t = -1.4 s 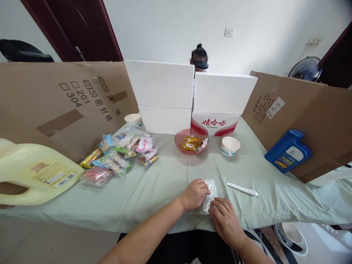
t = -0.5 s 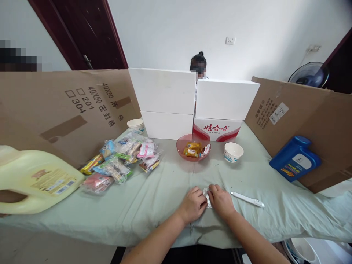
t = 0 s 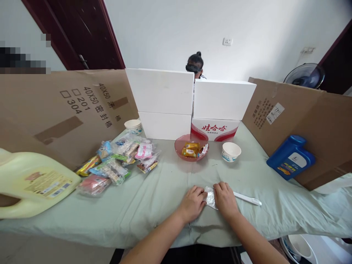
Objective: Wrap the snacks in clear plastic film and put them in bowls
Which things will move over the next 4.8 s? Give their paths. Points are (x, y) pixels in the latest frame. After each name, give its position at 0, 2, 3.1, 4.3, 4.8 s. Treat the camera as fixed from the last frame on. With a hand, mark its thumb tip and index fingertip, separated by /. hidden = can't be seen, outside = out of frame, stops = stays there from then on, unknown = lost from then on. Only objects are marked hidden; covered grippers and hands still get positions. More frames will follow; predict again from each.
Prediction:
left hand: (205, 200)/(208, 196) (200, 203)/(201, 201) (142, 160)/(152, 152) (155, 147)/(152, 144) (149, 155)/(150, 147)
right hand: (216, 190)/(213, 189) (227, 146)/(229, 148) unknown

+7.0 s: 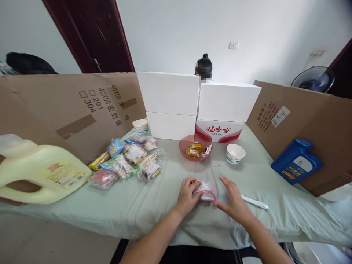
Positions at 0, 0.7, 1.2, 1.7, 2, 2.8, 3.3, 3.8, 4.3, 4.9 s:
pink and white snack packets: (206, 192) (204, 191) (204, 191) (209, 191) (199, 200) (190, 212) (188, 135) (185, 144) stops
clear plastic film: (207, 191) (203, 189) (200, 189) (208, 207) (208, 201) (206, 199) (194, 200) (198, 207) (195, 203) (195, 208)
left hand: (202, 191)/(201, 182) (185, 194)/(189, 194) (177, 196)/(180, 198) (210, 198)/(212, 183) (199, 215)/(200, 184) (192, 220)/(194, 203) (190, 139)/(187, 134) (215, 189)/(216, 188) (189, 184)/(190, 178) (195, 191)/(192, 175)
right hand: (217, 199)/(220, 179) (218, 199)/(216, 199) (225, 201)/(222, 204) (214, 179)/(208, 176) (212, 181)/(207, 179) (212, 181)/(207, 178) (212, 181)/(207, 178) (208, 185)/(206, 175) (203, 186)/(203, 174) (202, 194)/(205, 177)

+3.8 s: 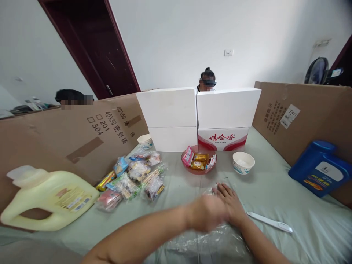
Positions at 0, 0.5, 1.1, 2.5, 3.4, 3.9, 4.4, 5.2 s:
clear plastic film: (206, 231) (202, 224) (203, 231) (204, 232) (210, 235) stops
left hand: (221, 210)/(223, 209) (194, 202)/(195, 195) (201, 210)/(197, 190) (177, 207)/(179, 208) (184, 209)/(184, 211) (183, 209)/(183, 211) (183, 209)/(183, 210) (182, 233)/(183, 210)
right hand: (216, 202)/(213, 190) (210, 204)/(209, 189) (209, 214)/(212, 193) (235, 219)/(233, 207) (242, 233)/(235, 222) (238, 224)/(235, 216) (240, 219)/(236, 215) (239, 256)/(244, 223)

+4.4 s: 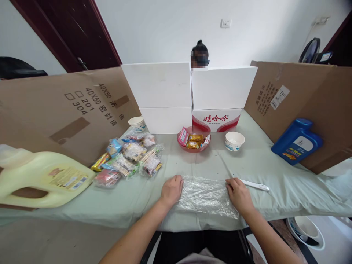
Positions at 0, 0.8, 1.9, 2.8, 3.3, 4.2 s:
clear plastic film: (205, 197) (205, 198) (205, 192) (210, 194) (211, 210) (204, 200)
left hand: (181, 180)/(180, 182) (180, 198)/(181, 181) (178, 183)/(181, 179) (202, 196)/(202, 196) (206, 207)/(210, 207) (197, 221)/(204, 217)
right hand: (230, 183)/(227, 181) (228, 209)/(232, 186) (231, 189)/(230, 184) (240, 212)/(234, 204) (227, 238)/(221, 242) (197, 183)/(199, 183)

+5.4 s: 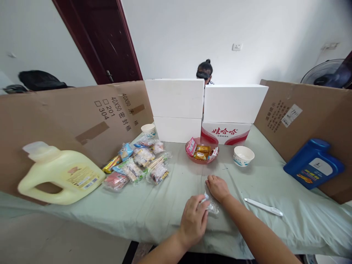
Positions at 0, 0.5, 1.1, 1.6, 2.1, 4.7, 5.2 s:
left hand: (204, 211)/(210, 204) (209, 222)/(214, 216) (204, 226)/(210, 211) (207, 215)/(210, 217) (208, 194)/(208, 191) (162, 176)/(148, 169) (166, 179)/(167, 171)
right hand: (208, 180)/(209, 182) (213, 175)/(213, 175) (211, 208)/(209, 192) (220, 220)/(214, 219) (218, 197)/(217, 192) unknown

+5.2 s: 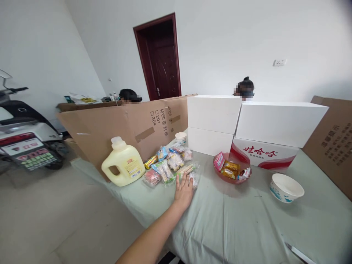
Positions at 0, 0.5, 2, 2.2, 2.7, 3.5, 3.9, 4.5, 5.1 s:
brown and yellow snack packets: (191, 182) (196, 184) (232, 226) (230, 225) (234, 227) (236, 230) (224, 224) (232, 172) (231, 171)
clear plastic film: (191, 182) (196, 184) (221, 218) (221, 216) (230, 225) (234, 245) (225, 230) (220, 226) (220, 237)
left hand: (192, 188)/(194, 179) (196, 190)/(199, 179) (196, 211)/(195, 209) (211, 223)/(213, 213) (206, 228)/(211, 230) (236, 242)/(241, 219) (225, 239)/(227, 214) (233, 177)/(235, 172) (236, 213)/(241, 210)

